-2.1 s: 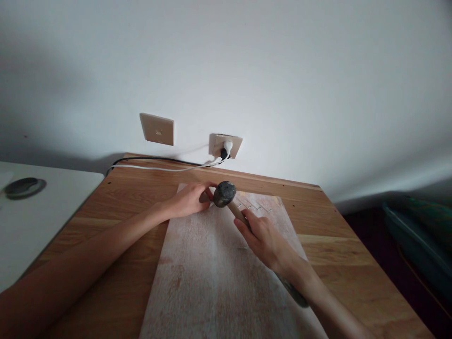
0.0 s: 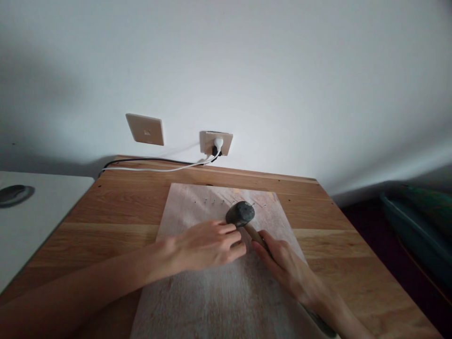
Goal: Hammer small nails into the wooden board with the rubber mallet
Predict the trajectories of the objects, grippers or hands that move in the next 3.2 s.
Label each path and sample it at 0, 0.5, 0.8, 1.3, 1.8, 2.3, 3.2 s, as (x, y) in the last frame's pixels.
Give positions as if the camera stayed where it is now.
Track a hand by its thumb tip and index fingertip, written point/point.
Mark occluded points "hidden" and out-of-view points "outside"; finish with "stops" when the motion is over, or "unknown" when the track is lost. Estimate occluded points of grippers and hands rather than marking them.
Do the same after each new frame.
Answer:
rubber mallet with wooden handle: (256, 236) (256, 237) (256, 237) (256, 237) (237, 219) (219, 212) (219, 213)
left hand: (233, 248)/(233, 251) (221, 233)/(224, 236) (190, 198)/(196, 199) (192, 200)/(198, 202) (191, 201)/(197, 199) (189, 201)/(199, 189) (187, 201)/(198, 192)

